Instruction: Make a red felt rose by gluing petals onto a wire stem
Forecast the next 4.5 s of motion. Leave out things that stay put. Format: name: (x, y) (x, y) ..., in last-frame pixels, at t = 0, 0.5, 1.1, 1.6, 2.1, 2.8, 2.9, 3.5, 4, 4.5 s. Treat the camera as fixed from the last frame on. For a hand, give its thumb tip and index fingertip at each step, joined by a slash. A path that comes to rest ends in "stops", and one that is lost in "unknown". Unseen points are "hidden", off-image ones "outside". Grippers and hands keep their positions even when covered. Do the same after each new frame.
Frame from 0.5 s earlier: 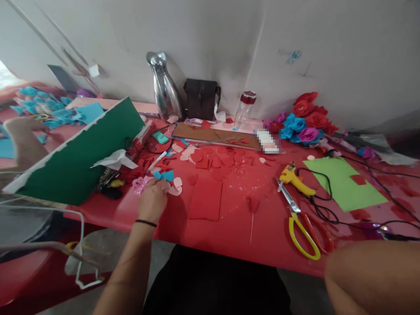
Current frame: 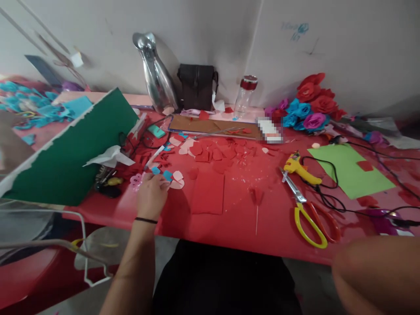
red felt sheet: (209, 192) (209, 192) (209, 192) (209, 192) (209, 192) (209, 192) (209, 192) (214, 192) (221, 188) (227, 189)
pink petal template: hidden (190, 189) (205, 198) (208, 197) (204, 201) (202, 201) (202, 201) (203, 199) (207, 199) (212, 201)

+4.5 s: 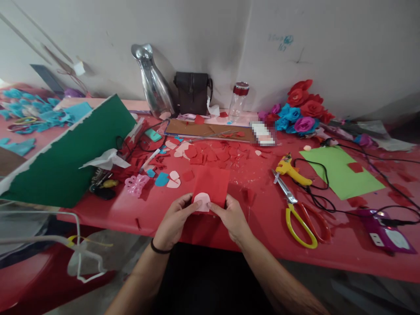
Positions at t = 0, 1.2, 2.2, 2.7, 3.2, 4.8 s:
red felt sheet: (211, 188) (203, 187) (216, 200) (217, 202) (213, 200) (214, 199)
pink petal template: (202, 202) (194, 198) (196, 203) (201, 205) (200, 204) (205, 203)
scissors with yellow and red handles: (295, 208) (298, 211) (279, 228) (261, 243) (259, 239) (251, 231)
left hand: (204, 203)/(203, 199) (198, 197)/(193, 197) (204, 205)/(200, 202) (208, 206)/(205, 206) (208, 205)/(204, 207) (212, 206)/(212, 204)
right hand: (208, 203)/(209, 196) (307, 222)/(306, 206) unknown

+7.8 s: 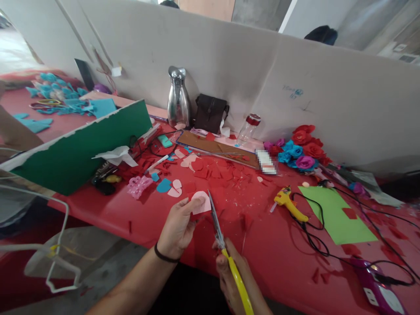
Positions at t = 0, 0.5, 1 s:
pink petal template: (201, 202) (201, 213) (191, 208)
left hand: (207, 199)/(203, 200) (207, 211)/(204, 212) (197, 204)/(194, 206)

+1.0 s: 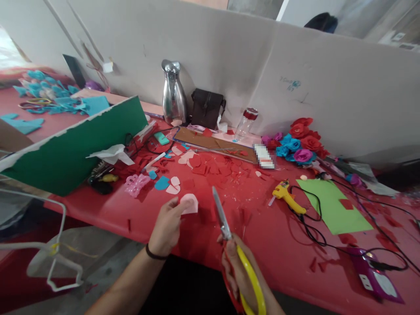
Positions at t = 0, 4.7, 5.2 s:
pink petal template: (189, 204) (204, 210) (206, 208)
scissors with yellow and red handles: (232, 245) hidden (247, 254)
left hand: (195, 200)/(192, 202) (207, 213)/(206, 211) (208, 212)/(206, 208)

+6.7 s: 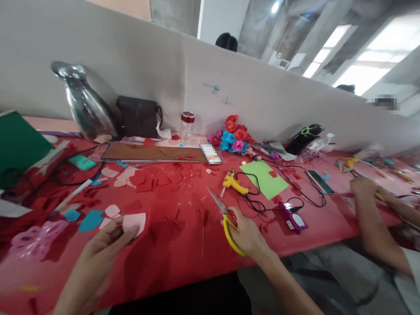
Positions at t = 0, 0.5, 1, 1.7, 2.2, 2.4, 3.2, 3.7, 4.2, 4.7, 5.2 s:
pink petal template: (134, 225) (136, 228) (138, 229) (140, 228) (101, 210) (102, 209) (105, 208) stops
scissors with yellow and red handles: (229, 220) (232, 210) (238, 215) (239, 210) stops
red felt petal: hidden hidden hidden (174, 216) (187, 194) (184, 195) (176, 186) (178, 183) (183, 181) (186, 179) (181, 181)
left hand: (143, 227)/(135, 221) (147, 228)/(140, 225) (146, 229)/(142, 228) (144, 229)/(144, 229) (98, 212)/(95, 209) (135, 200)/(134, 191) (172, 184)/(170, 181) (178, 186)/(178, 188) (174, 185)/(173, 186) (171, 183)/(168, 184) (179, 189)/(180, 188)
right hand: (227, 221)/(227, 212) (238, 214)/(232, 201) (244, 219)/(236, 208) (167, 210)/(173, 214) (186, 192)/(190, 191) (185, 191)/(188, 194) (181, 188)/(182, 190) (180, 189)/(179, 191) (192, 182)/(193, 185) (192, 182)/(193, 184) (183, 188)/(182, 190)

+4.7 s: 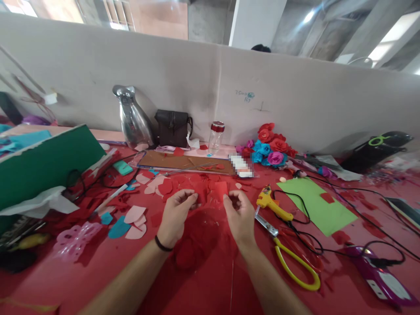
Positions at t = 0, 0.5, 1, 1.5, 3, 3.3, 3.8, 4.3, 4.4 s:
red felt petal: (217, 192) (211, 195) (207, 195) (208, 194) (208, 196) stops
left hand: (200, 197)/(196, 196) (208, 204)/(208, 203) (206, 201)/(207, 203) (208, 202)/(208, 203) (207, 205)/(207, 207) (204, 201)/(201, 203) (201, 201)/(198, 202) (208, 203)/(205, 204) (211, 204)/(207, 203)
right hand: (223, 197)/(223, 200) (212, 203)/(211, 205) (210, 206)/(209, 205) (209, 206)/(210, 204) (211, 207)/(210, 208) (221, 201)/(220, 203) (221, 199)/(221, 202) (211, 206)/(208, 207) (211, 205)/(208, 207)

